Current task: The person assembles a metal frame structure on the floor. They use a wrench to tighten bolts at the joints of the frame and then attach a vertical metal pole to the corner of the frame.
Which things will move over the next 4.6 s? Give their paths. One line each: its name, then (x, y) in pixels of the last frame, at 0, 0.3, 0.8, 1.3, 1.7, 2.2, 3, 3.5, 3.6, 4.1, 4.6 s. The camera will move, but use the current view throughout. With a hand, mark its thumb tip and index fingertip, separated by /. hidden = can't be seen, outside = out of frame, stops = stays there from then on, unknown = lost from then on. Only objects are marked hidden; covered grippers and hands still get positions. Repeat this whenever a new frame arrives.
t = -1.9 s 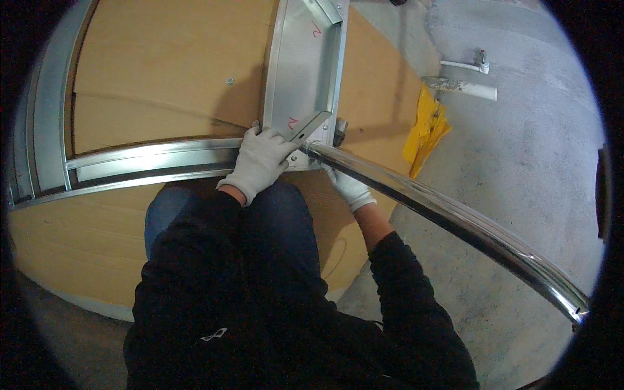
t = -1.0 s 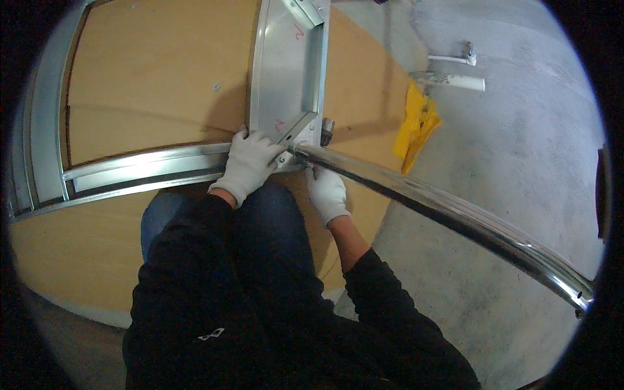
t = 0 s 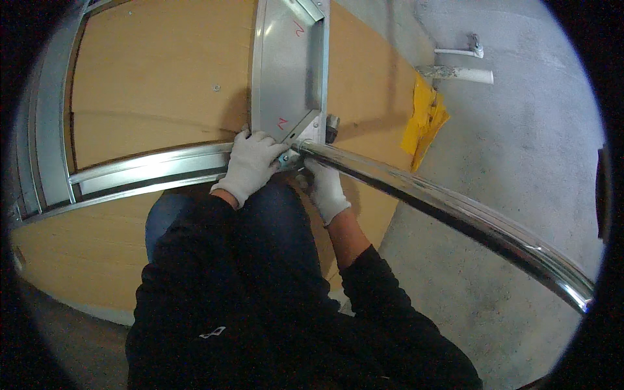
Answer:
small metal wrench: (300, 166) (313, 165) (320, 162) (317, 162) (316, 160) (314, 160) (321, 165) (312, 165) (313, 163) (302, 160) (305, 164)
right hand: (306, 158)/(303, 154) (318, 172)/(318, 169) (328, 167)/(334, 157) (326, 166)/(329, 152) (329, 161)/(328, 153) (320, 164)/(324, 152) (324, 171)/(330, 160) (317, 169)/(319, 166) (315, 164)/(311, 164) (293, 166)/(296, 162) (310, 162)/(309, 161)

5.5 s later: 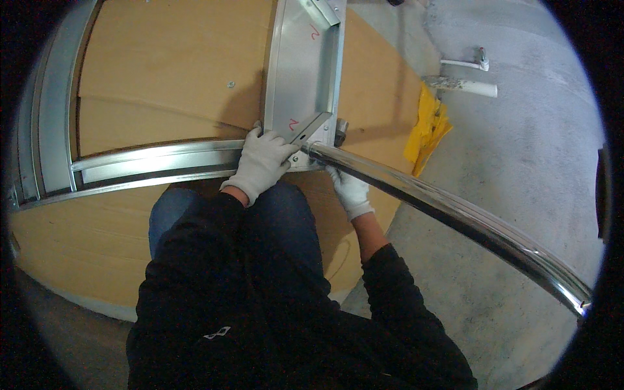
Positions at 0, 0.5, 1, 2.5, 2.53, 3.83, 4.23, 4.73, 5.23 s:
right hand: (328, 168)/(334, 152) (331, 166)/(333, 155) (335, 163)/(334, 159) (332, 164)/(335, 160) (332, 165)/(335, 161) (328, 164)/(335, 153) (324, 162)/(332, 168) (329, 160)/(329, 162) (314, 165)/(318, 159)

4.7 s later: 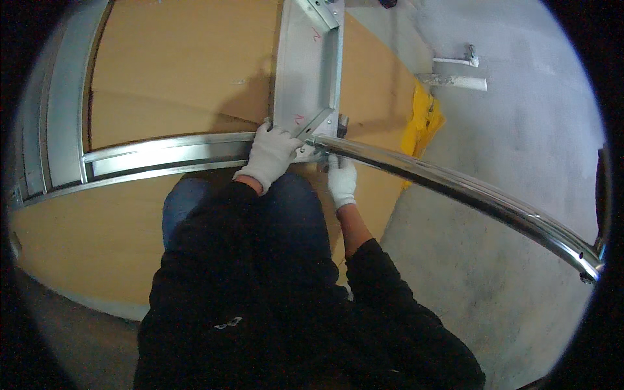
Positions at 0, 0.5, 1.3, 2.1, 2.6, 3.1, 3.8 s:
small metal wrench: (325, 159) (318, 151) (308, 157) (308, 156) (308, 157) (310, 159) (304, 149)
left hand: (291, 154)/(297, 147) (293, 149)/(294, 144) (295, 142)/(292, 137) (296, 146)/(297, 135) (295, 145)/(295, 138) (290, 145)/(294, 138) (306, 174)/(299, 172)
right hand: (331, 155)/(330, 158) (317, 158)/(321, 153) (306, 164)/(309, 164) (307, 162)/(311, 161) (305, 161)/(310, 162) (308, 164)/(309, 167) (301, 151)/(300, 154)

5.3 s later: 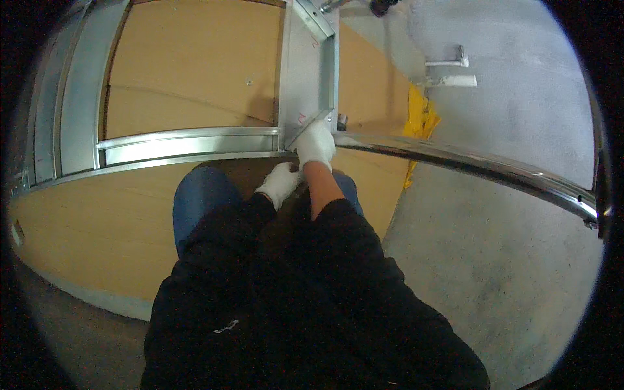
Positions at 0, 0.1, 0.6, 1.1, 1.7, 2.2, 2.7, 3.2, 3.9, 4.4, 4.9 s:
left hand: (309, 170)/(302, 172) (307, 165)/(300, 165) (82, 218)/(76, 217) (87, 223)/(78, 224) stops
right hand: (312, 129)/(317, 125) (311, 129)/(315, 126) (311, 132)/(314, 133) (321, 131)/(325, 125) (320, 149)/(324, 141) (322, 148)/(326, 139) (320, 153)/(319, 149) (319, 152)/(317, 146) (309, 152)/(310, 148) (311, 137)/(315, 134) (317, 130)/(326, 128)

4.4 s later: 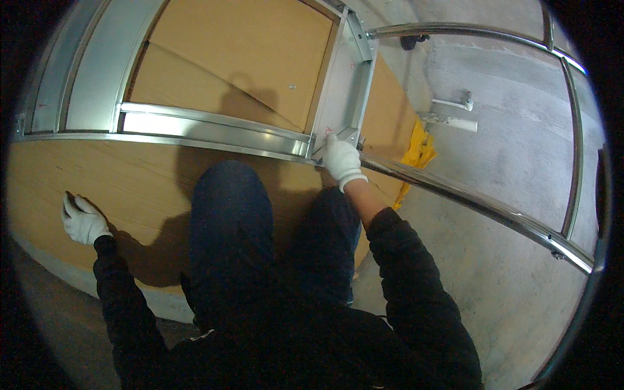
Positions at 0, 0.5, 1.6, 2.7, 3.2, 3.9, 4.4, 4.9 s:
right hand: (329, 149)/(332, 146) (334, 143)/(341, 143) (336, 157)/(341, 151) (332, 162)/(334, 160) (331, 167)/(332, 164) (329, 163)/(331, 157) (333, 160)/(334, 154) (337, 153)/(339, 149)

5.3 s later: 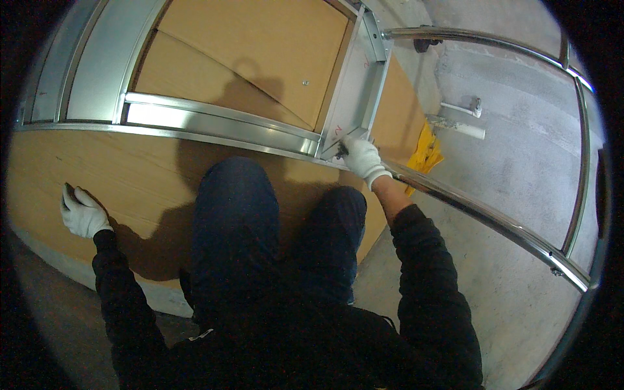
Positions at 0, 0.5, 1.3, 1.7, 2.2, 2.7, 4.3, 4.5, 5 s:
small metal wrench: (341, 150) (340, 151) hidden hidden hidden (335, 156) (324, 195) (395, 208) (444, 225)
left hand: (75, 187)/(64, 185) (75, 187)/(65, 185) (75, 187)/(64, 185) (75, 187)/(64, 185) (75, 186)/(65, 185) (75, 186)/(65, 184) (74, 177)/(64, 175) (112, 105)/(101, 88) (556, 250)/(581, 234)
right hand: (346, 151)/(344, 144) (344, 155)/(344, 150) (334, 165)/(336, 160) (336, 163)/(338, 161) (332, 158)/(334, 155) (337, 142)/(342, 142) (321, 200)/(324, 183) (402, 206)/(391, 190) (449, 231)/(443, 219)

